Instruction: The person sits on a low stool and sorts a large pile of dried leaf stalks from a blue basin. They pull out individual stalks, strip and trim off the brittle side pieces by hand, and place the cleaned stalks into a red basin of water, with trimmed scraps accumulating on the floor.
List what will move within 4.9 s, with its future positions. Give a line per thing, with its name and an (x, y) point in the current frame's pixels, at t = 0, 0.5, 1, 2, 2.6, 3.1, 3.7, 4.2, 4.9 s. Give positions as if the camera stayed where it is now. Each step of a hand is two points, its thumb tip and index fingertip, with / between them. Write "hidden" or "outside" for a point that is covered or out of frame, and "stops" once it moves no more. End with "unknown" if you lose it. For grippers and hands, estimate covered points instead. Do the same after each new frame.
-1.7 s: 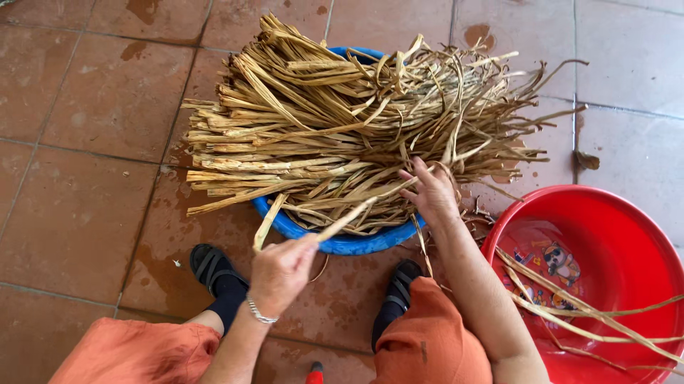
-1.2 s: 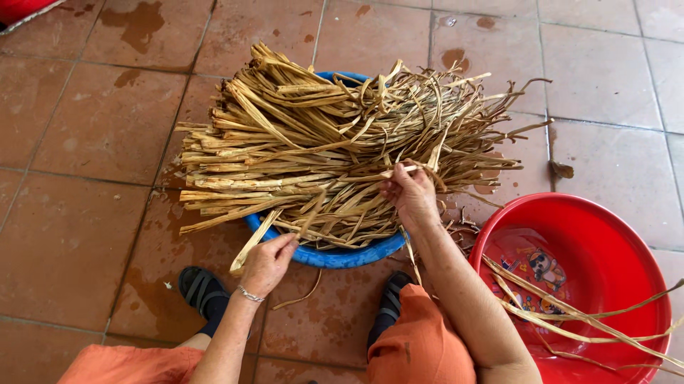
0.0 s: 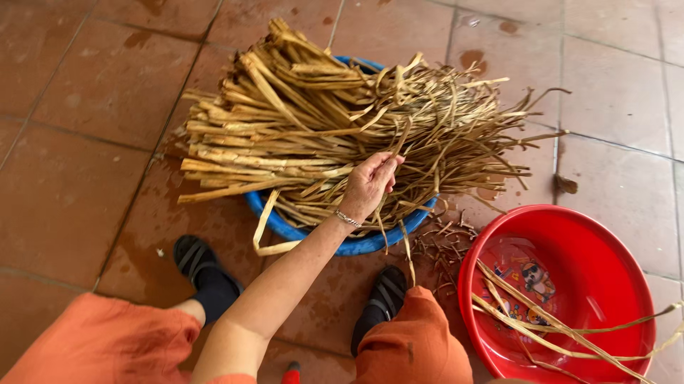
dried leaf stalk: (347, 213) (338, 214) (347, 210) (414, 220) (425, 214) (443, 217) (446, 236) (530, 320) (554, 346)
left hand: (395, 163)/(403, 163) (392, 172)/(400, 170) (396, 178)/(405, 178) (354, 230)/(349, 239) (406, 226)/(401, 226) (350, 228)/(345, 227) (333, 236)/(318, 238) (327, 233)/(330, 220) (318, 228)/(311, 229)

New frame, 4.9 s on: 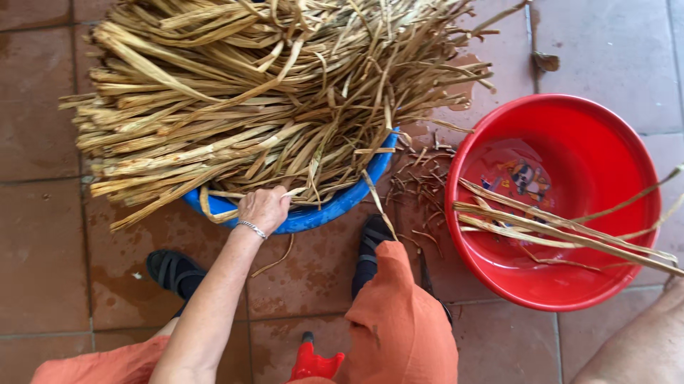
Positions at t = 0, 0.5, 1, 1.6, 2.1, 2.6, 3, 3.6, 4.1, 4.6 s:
dried leaf stalk: (572, 238) (544, 262) (544, 262) (544, 262) hidden hidden hidden hidden hidden hidden
dried leaf stalk: (294, 192) (291, 160) (292, 137) (310, 112) outside (264, 19) (323, 61) (408, 124) (433, 120) (354, 76)
left hand: (288, 196)/(283, 199) (256, 178)/(259, 171) (240, 152)/(242, 147) (243, 160)/(246, 156) (255, 123)/(281, 111) (250, 31)/(268, 24) (321, 53)/(338, 64) (352, 160)/(349, 177) (320, 156)/(319, 170) (331, 117)/(335, 132)
right hand: (661, 268)/(648, 279) (623, 255)/(622, 272) (569, 179)/(591, 186) (393, 49)/(367, 50) outside/(257, 0) (293, 79)/(290, 64) (339, 9)/(322, 21) (578, 16)/(569, 17) (622, 42)/(614, 32) (365, 50)/(343, 63)

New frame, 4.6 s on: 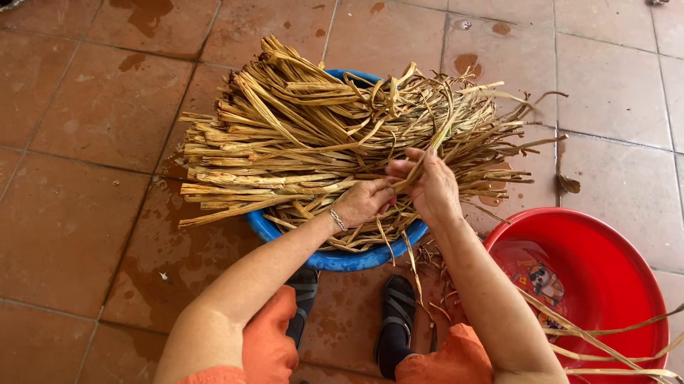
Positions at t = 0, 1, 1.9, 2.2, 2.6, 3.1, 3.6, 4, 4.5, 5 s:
dried leaf stalk: (422, 165) (477, 211) (599, 316) (574, 330) (566, 328) (566, 328) (566, 328) hidden hidden hidden
dried leaf stalk: hidden hidden hidden hidden (335, 194) (350, 187) (353, 193) (418, 100) (350, 120) (416, 158)
left hand: (393, 190)/(392, 203) (383, 229)/(376, 243) (342, 226)/(345, 211) (303, 232)/(312, 209) (319, 215)/(315, 207) (335, 190)/(332, 192) (326, 221)/(327, 221) (324, 216)/(339, 191) (347, 114)/(357, 112) (409, 166)/(414, 173)
right hand: (436, 149)/(415, 153) (599, 182)/(587, 178) outside outside outside (511, 245)/(507, 240) (392, 168)/(369, 167) (411, 109)/(422, 78) (343, 180)/(339, 168) (456, 122)/(439, 129)

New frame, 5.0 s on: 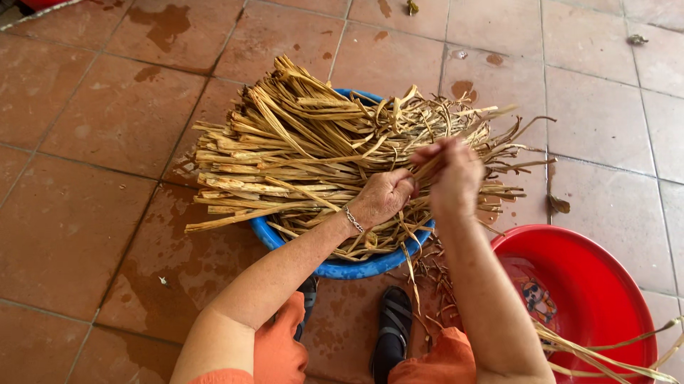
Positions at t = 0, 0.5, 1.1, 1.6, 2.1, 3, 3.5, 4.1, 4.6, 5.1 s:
dried leaf stalk: (417, 174) (467, 211) (489, 235) (499, 206) (466, 211) (483, 222) (504, 227) (625, 379) (589, 349) (589, 349)
dried leaf stalk: hidden hidden hidden hidden hidden hidden hidden hidden (376, 228) (373, 213)
left hand: (410, 181)/(414, 188) (409, 229)/(404, 240) (382, 245)/(375, 247) (381, 223)/(383, 235) (408, 233)/(403, 246) (382, 246)/(382, 256) (356, 236)/(352, 240) (317, 260)/(314, 254) (354, 230)/(352, 232) (326, 221)/(333, 220)
right hand: (455, 141)/(439, 147) (595, 180)/(588, 174) (658, 247)/(650, 237) (541, 203)/(505, 202) (523, 185)/(505, 194) (585, 213)/(564, 212) (651, 245)/(633, 238) outside (598, 330)/(596, 337) (413, 205)/(393, 197)

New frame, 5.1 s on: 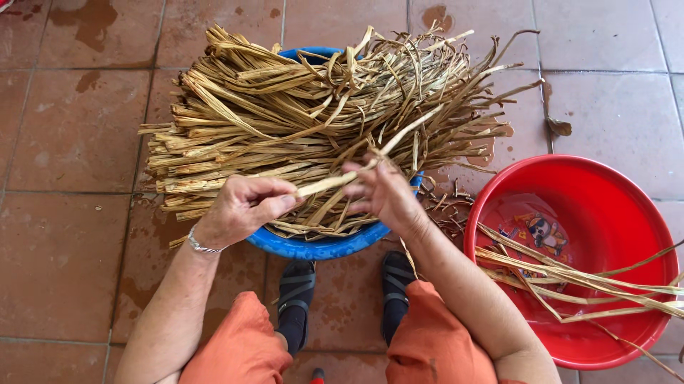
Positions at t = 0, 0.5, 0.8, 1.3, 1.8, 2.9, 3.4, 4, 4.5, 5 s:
dried leaf stalk: (342, 179) (389, 152) (375, 132) (377, 153) (412, 175) (434, 201) (442, 209) (459, 204) (469, 210) (562, 275)
left hand: (288, 201)/(296, 198) (315, 200)/(319, 184) (364, 144)/(375, 138) (372, 163)/(377, 164) (389, 188)/(385, 205) (372, 213)/(367, 220) (366, 224)/(359, 229) (349, 223)/(346, 229) (328, 223)/(322, 219) (327, 223)/(330, 201)
right hand: (386, 161)/(366, 156) (428, 109)/(427, 102) (357, 173)/(356, 165) (384, 147)/(375, 139) (485, 118)/(475, 124) (449, 189)/(422, 201) (529, 176)/(509, 184) (587, 175)/(560, 177) (586, 166)/(558, 180) (647, 270)/(634, 282)

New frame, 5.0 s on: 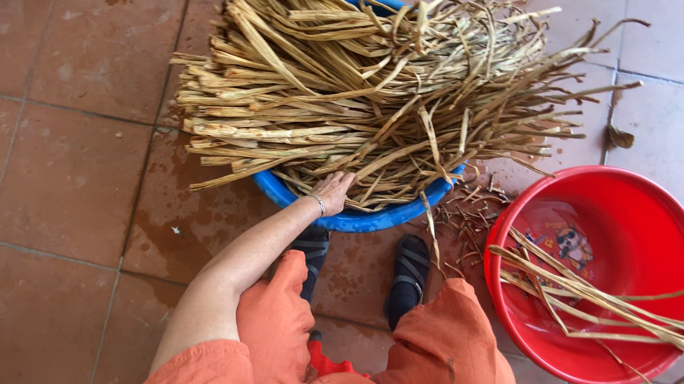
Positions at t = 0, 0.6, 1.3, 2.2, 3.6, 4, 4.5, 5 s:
dried leaf stalk: (390, 158) (411, 132) (417, 84) (501, 197) (529, 181) (447, 153) (364, 196) (373, 167)
left hand: (349, 195)/(357, 173) (339, 147)/(342, 145) (290, 113)/(288, 107) (531, 202)/(543, 170) (468, 201)/(460, 213) (367, 163)/(367, 164) (348, 186)/(358, 176) (358, 174)/(362, 173)
right hand: (678, 309)/(659, 316) (661, 297)/(653, 297) (410, 122)/(399, 91) (504, 198)/(500, 171) outside (540, 118)/(532, 121) (384, 191)/(374, 167) (401, 158)/(397, 154)

